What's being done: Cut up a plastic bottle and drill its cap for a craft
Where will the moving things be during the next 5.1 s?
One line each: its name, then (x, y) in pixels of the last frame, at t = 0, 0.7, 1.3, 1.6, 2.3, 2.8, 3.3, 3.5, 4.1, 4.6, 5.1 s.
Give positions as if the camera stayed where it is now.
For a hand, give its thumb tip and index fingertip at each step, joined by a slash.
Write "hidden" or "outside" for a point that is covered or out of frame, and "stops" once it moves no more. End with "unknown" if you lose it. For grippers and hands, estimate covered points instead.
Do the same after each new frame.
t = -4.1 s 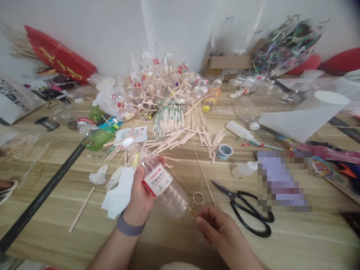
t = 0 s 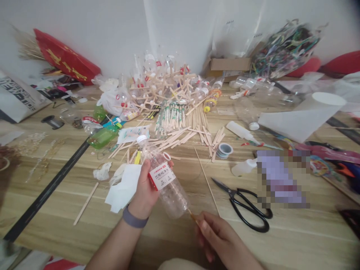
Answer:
clear plastic bottle toy with red-white label, white cap and stick axle: (163, 178) (165, 187) (160, 188) (158, 191) (154, 191) (162, 202) (158, 198) (155, 195) (159, 198) (165, 212) (156, 218)
small white plastic pull ring: (166, 156) (179, 165) (190, 173) (208, 175) (253, 175) (193, 179) (214, 181) (259, 181) (222, 181) (199, 193) (236, 194)
left hand: (150, 154)/(162, 156) (162, 158)/(174, 165) (162, 168)/(171, 165) (161, 168)/(173, 165) (154, 166)/(171, 164) (166, 177)/(180, 177) (161, 174)/(176, 172) (157, 170)/(172, 169) (162, 174)/(177, 172) (170, 199)/(186, 184) (157, 209)/(176, 179)
right hand: (198, 218)/(200, 237) (190, 180)/(190, 170) (188, 168)/(191, 179) (213, 171)/(214, 183) (262, 171)/(257, 185) (197, 179)/(198, 195) (219, 180)/(221, 196) (266, 178)/(264, 194) (228, 178)/(226, 197) (205, 196)/(204, 209) (248, 187)/(247, 208)

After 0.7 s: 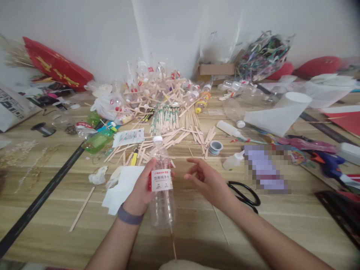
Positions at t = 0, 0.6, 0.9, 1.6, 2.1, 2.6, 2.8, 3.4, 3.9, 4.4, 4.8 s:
clear plastic bottle toy with red-white label, white cap and stick axle: (161, 183) (157, 183) (154, 186) (151, 187) (159, 196) (155, 193) (152, 190) (156, 193) (162, 202) (153, 207) (139, 200)
small white plastic pull ring: (174, 162) (184, 169) (201, 169) (239, 165) (187, 174) (206, 173) (245, 171) (213, 173) (193, 184) (226, 184) (301, 171)
left hand: (158, 156)/(169, 163) (158, 164)/(166, 162) (157, 165)/(168, 162) (150, 163)/(166, 162) (162, 172)/(175, 173) (157, 170)/(172, 169) (153, 167)/(168, 166) (158, 170)/(172, 169) (165, 189)/(181, 177) (154, 197)/(171, 173) (140, 184)/(158, 166)
right hand: (185, 175)/(185, 167) (182, 164)/(186, 174) (204, 165)/(207, 176) (245, 160)/(243, 174) (190, 172)/(192, 188) (209, 171)/(213, 187) (249, 167)/(250, 182) (217, 169)/(217, 187) (197, 185)/(197, 199) (234, 175)/(236, 195) (310, 161)/(304, 179)

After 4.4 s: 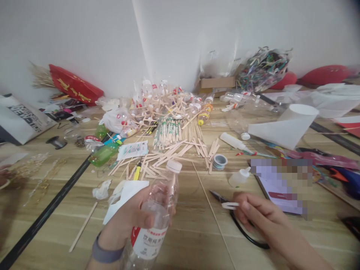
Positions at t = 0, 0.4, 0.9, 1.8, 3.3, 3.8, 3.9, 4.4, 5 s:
clear plastic bottle toy with red-white label, white cap and stick axle: (151, 232) (137, 223) (153, 229) (151, 226) (159, 228) (147, 222) (145, 222) (151, 226) (157, 231)
small white plastic pull ring: (230, 205) (314, 193) (211, 200) (235, 206) (194, 208) (237, 208) (260, 210) (251, 205) (195, 209)
left hand: (151, 222)/(171, 193) (139, 206)/(158, 184) (158, 210)/(174, 189) (153, 210)/(171, 191) (164, 213)/(179, 196) (147, 204)/(167, 188) (145, 200)/(165, 187) (153, 208)/(174, 192) (160, 212)/(180, 199)
right hand: (238, 197)/(242, 220) (322, 182)/(319, 202) (217, 192)/(218, 213) (242, 201)/(247, 224) (198, 211)/(199, 227) (242, 202)/(244, 224) (266, 206)/(266, 227) (256, 193)/(255, 216) (200, 210)/(201, 226)

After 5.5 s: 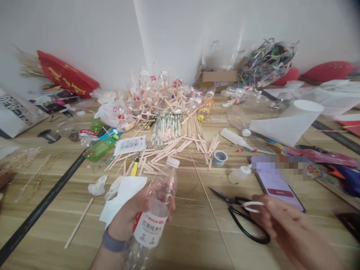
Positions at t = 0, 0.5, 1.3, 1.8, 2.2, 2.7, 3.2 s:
clear plastic bottle toy with red-white label, white cap and stick axle: (151, 224) (153, 226) (157, 228) (149, 223) (152, 227) (155, 231) (148, 226)
small white plastic pull ring: (254, 206) (250, 199) (201, 205) (297, 204) (239, 201) (193, 208) (256, 200)
left hand: (151, 206)/(173, 190) (155, 206)/(176, 190) (158, 210)/(178, 194) (149, 202)/(172, 188) (152, 207)/(177, 192) (158, 211)/(179, 197) (147, 206)/(172, 190)
right hand: (263, 198)/(266, 225) (254, 190)/(255, 212) (207, 203)/(210, 222) (300, 192)/(307, 218) (244, 189)/(245, 213) (201, 204)/(200, 222) (264, 190)/(273, 214)

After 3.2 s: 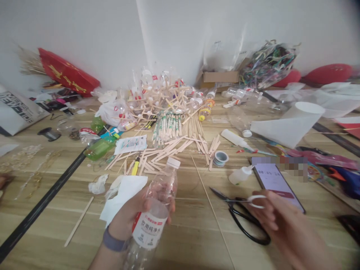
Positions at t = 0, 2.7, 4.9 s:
clear plastic bottle toy with red-white label, white cap and stick axle: (149, 225) (160, 233) (163, 258)
small white plastic pull ring: (258, 201) (192, 201) (204, 258)
left hand: (148, 206)/(173, 190) (163, 214)/(181, 186) (171, 250)/(198, 216)
right hand: (265, 191)/(274, 215) (219, 210)/(214, 192) (210, 204)/(190, 162)

